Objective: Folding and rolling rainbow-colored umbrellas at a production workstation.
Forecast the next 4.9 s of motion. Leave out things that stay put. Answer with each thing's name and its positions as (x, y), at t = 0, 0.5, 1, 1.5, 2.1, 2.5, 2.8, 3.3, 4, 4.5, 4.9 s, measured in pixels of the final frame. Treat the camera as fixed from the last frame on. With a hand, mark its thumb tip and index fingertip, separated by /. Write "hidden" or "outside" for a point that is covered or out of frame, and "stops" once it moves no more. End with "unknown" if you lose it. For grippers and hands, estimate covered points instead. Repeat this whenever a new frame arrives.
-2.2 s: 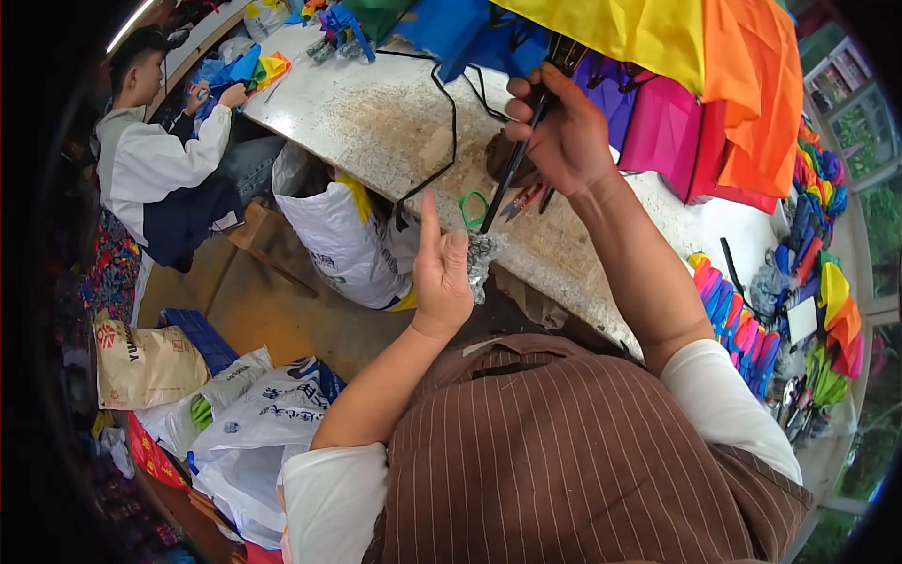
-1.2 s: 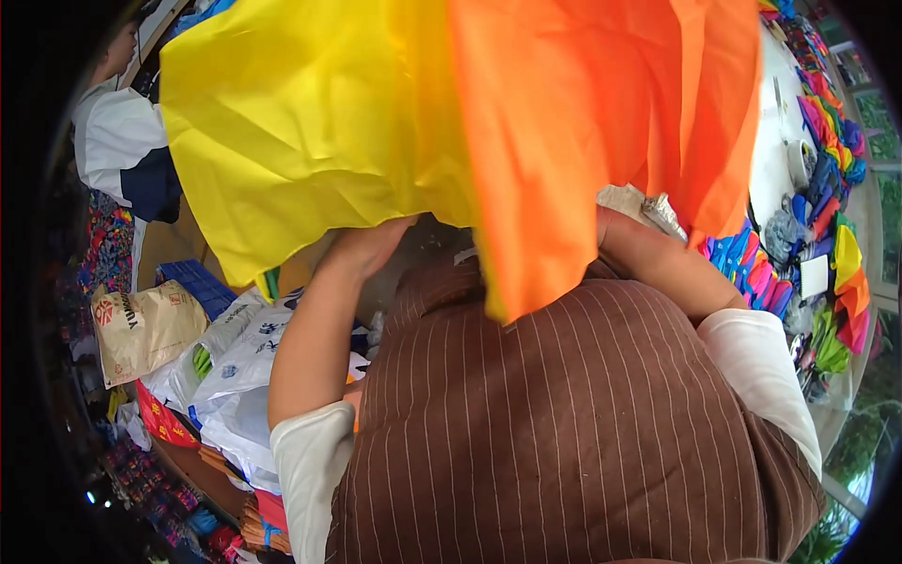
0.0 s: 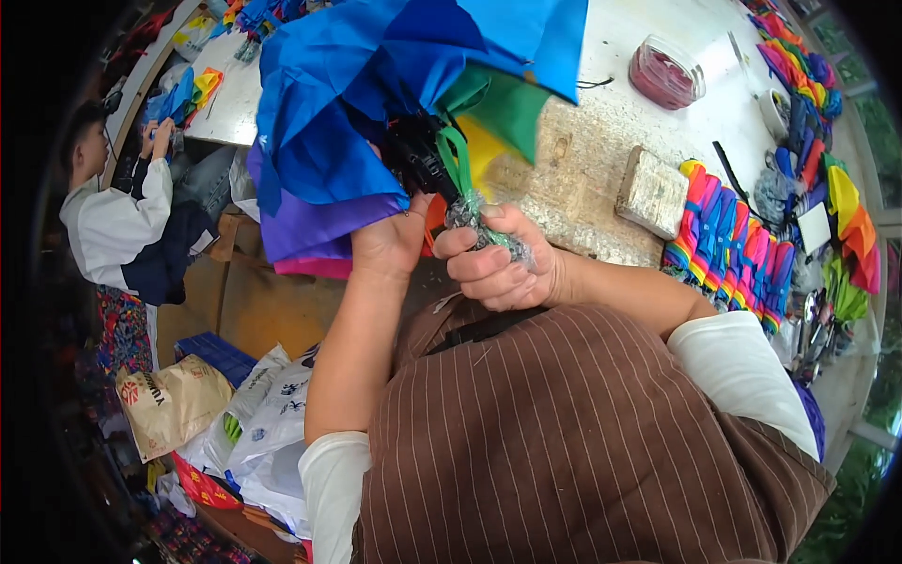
rainbow folding umbrella: (402, 120) (412, 139) (398, 150) (373, 152) (347, 150) (371, 149) (352, 134) (402, 191) (411, 174) (471, 112) (433, 122)
left hand: (370, 159)/(391, 138) (366, 152)/(393, 146) (375, 137)/(396, 131) (349, 147)/(370, 140) (320, 160)/(350, 153) (348, 168)/(386, 161) (317, 171)/(352, 150) (305, 168)/(326, 142) (361, 216)/(361, 174) (466, 182)/(464, 159) (274, 257)/(310, 215)
right hand: (493, 200)/(476, 234) (472, 274)/(465, 283) (509, 153)/(518, 135) (470, 251)/(470, 243) (457, 149)/(456, 154) (478, 96)/(468, 118) (500, 235)/(501, 237) (524, 117)/(483, 75) (540, 124)/(518, 69) (494, 189)/(476, 203) (471, 231)/(466, 224)

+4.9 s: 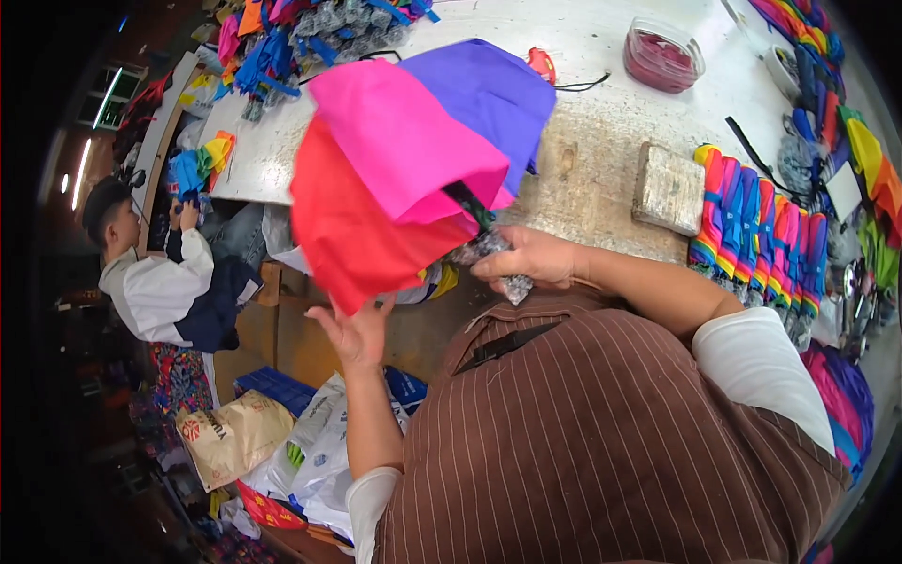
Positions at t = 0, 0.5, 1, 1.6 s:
rainbow folding umbrella: (423, 169) (375, 215) (380, 220) (345, 252)
left hand: (308, 310)/(337, 265) (373, 232)/(346, 212) (369, 244)/(349, 225) (341, 267)/(317, 252)
right hand: (476, 269)/(474, 260) (410, 276)/(417, 309) (418, 250)/(422, 249) (490, 167)/(483, 162)

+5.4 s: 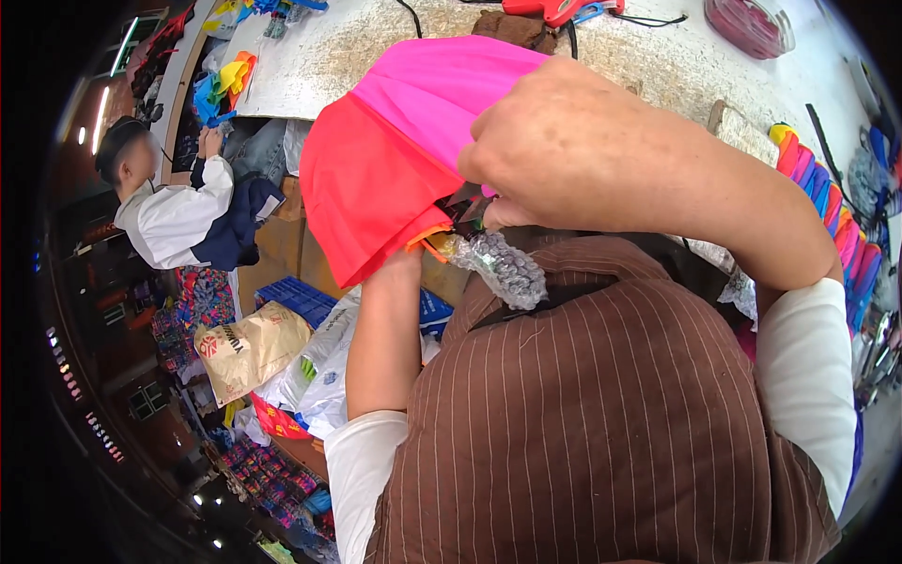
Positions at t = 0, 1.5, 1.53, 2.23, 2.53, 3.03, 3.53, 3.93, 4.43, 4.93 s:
rainbow folding umbrella: (423, 162) (401, 106) (414, 93) (573, 26) (573, 102) (550, 109) (593, 87) (529, 145) (527, 174) (508, 238)
left hand: (361, 146)/(375, 109) (332, 93)/(374, 64) (334, 100)/(376, 68) (281, 195)/(295, 191) (445, 176)/(428, 152) (487, 365)/(495, 293) (218, 286)/(323, 224) (235, 352)/(328, 312) (275, 163)/(343, 152) (390, 208)/(404, 170)
right hand: (509, 218)/(516, 172) (487, 238)/(458, 171) (480, 240)/(461, 176) (599, 137)/(612, 152) (619, 168)/(610, 152) (630, 153)/(611, 87) (643, 106)/(634, 82) (632, 134)/(626, 99) (633, 123)/(618, 96) (540, 164)/(489, 103)

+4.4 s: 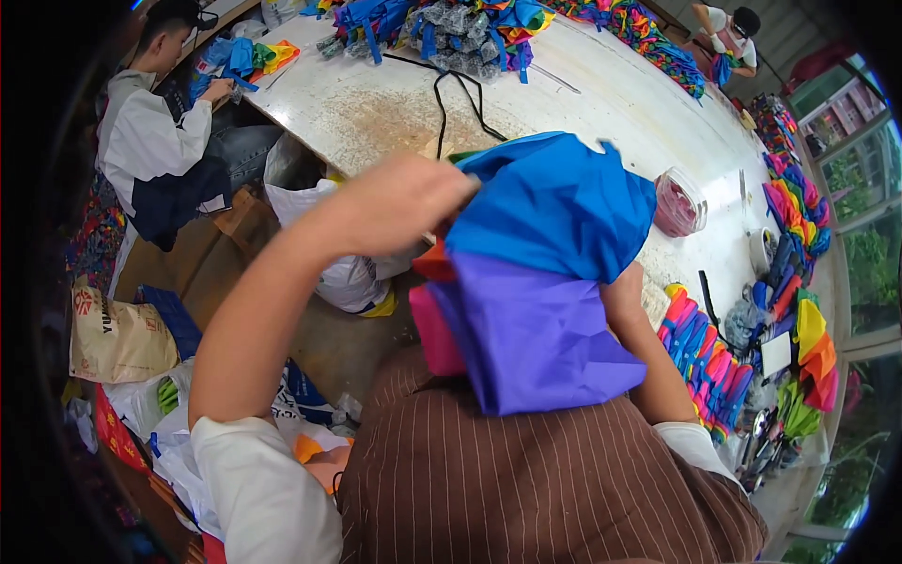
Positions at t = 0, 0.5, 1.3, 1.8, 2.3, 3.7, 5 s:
rainbow folding umbrella: (536, 268) (552, 289) (551, 219) (653, 267) (597, 211) (492, 249) (536, 323)
left hand: (476, 161)/(486, 189) (536, 235)/(514, 224) (634, 378)/(655, 359) (562, 257)/(556, 241) (505, 195)/(526, 159) (496, 275)/(479, 199) (505, 401)/(507, 356)
right hand: (586, 263)/(583, 243) (563, 259)/(562, 214) (586, 273)/(590, 246) (642, 257)/(621, 223) (546, 282)/(521, 270) (569, 275)/(577, 243) (603, 339)/(620, 318)

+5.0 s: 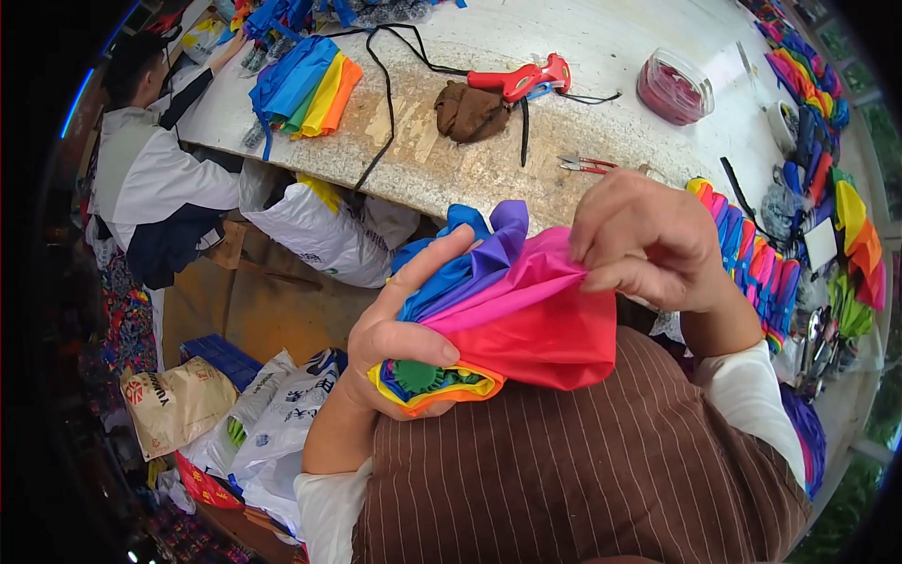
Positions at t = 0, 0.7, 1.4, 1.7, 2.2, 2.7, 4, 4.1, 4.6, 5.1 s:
rainbow folding umbrella: (486, 310) (487, 345) (495, 346) (510, 335) (501, 121) (529, 220) (387, 250) (370, 236) (401, 243) (421, 218)
left hand: (475, 405)/(459, 359) (478, 412)/(474, 375) (487, 431)/(500, 410) (498, 402)/(507, 378) (406, 9)/outside (542, 204)/(516, 32) (359, 204)/(336, 163) (333, 177)/(309, 149) (322, 180)/(310, 170) (416, 173)/outside
right hand: (583, 309)/(602, 277) (549, 366)/(542, 346) (570, 383)/(569, 368) (512, 325)/(493, 312) (450, 86)/(391, 71) (476, 220)/(424, 182) (534, 223)/(530, 213) (535, 208)/(529, 186) (475, 285)/(508, 276) (485, 317)/(416, 209)

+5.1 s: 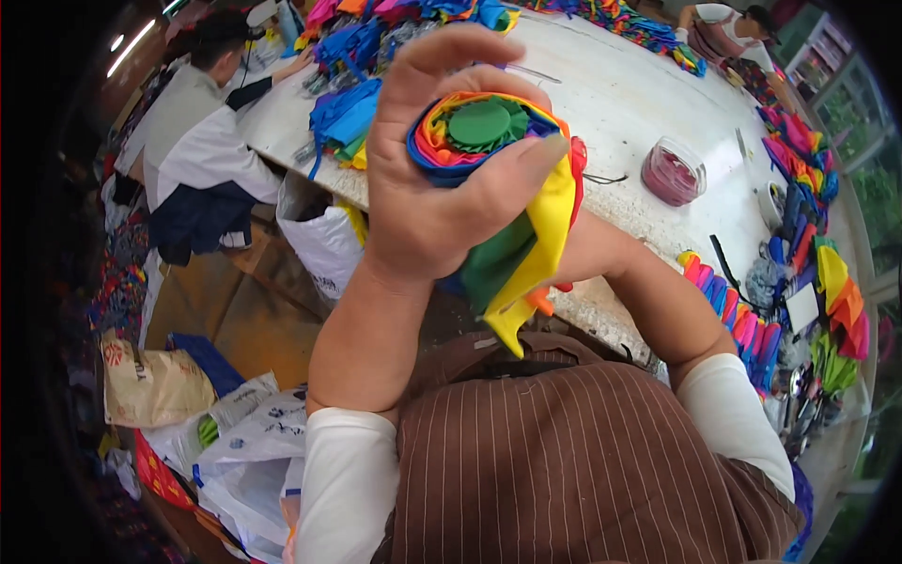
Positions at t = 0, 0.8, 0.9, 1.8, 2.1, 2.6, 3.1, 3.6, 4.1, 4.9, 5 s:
rainbow folding umbrella: (507, 204) (506, 188) (502, 158) (510, 183) (477, 170) (548, 177) (534, 218) (542, 214) (672, 266) (757, 373) (753, 361)
left hand: (541, 159)/(506, 44) (497, 79)/(471, 30) (489, 76)/(442, 39) (536, 162)/(527, 144) (476, 125)/(465, 109) (493, 99)/(509, 104) (497, 145)/(504, 150) (515, 165)/(512, 145) (572, 143)/(586, 147) (506, 163)/(509, 168) (446, 152)/(445, 152)
right hand: (523, 295)/(480, 220) (502, 241)/(489, 177) (501, 218)/(510, 162) (548, 220)/(556, 241) (548, 319)/(559, 301) (492, 238)/(493, 258) (577, 183)/(571, 176) (545, 245)/(540, 186) (656, 296)/(673, 281) (750, 378)/(770, 368) (749, 376)/(769, 365)

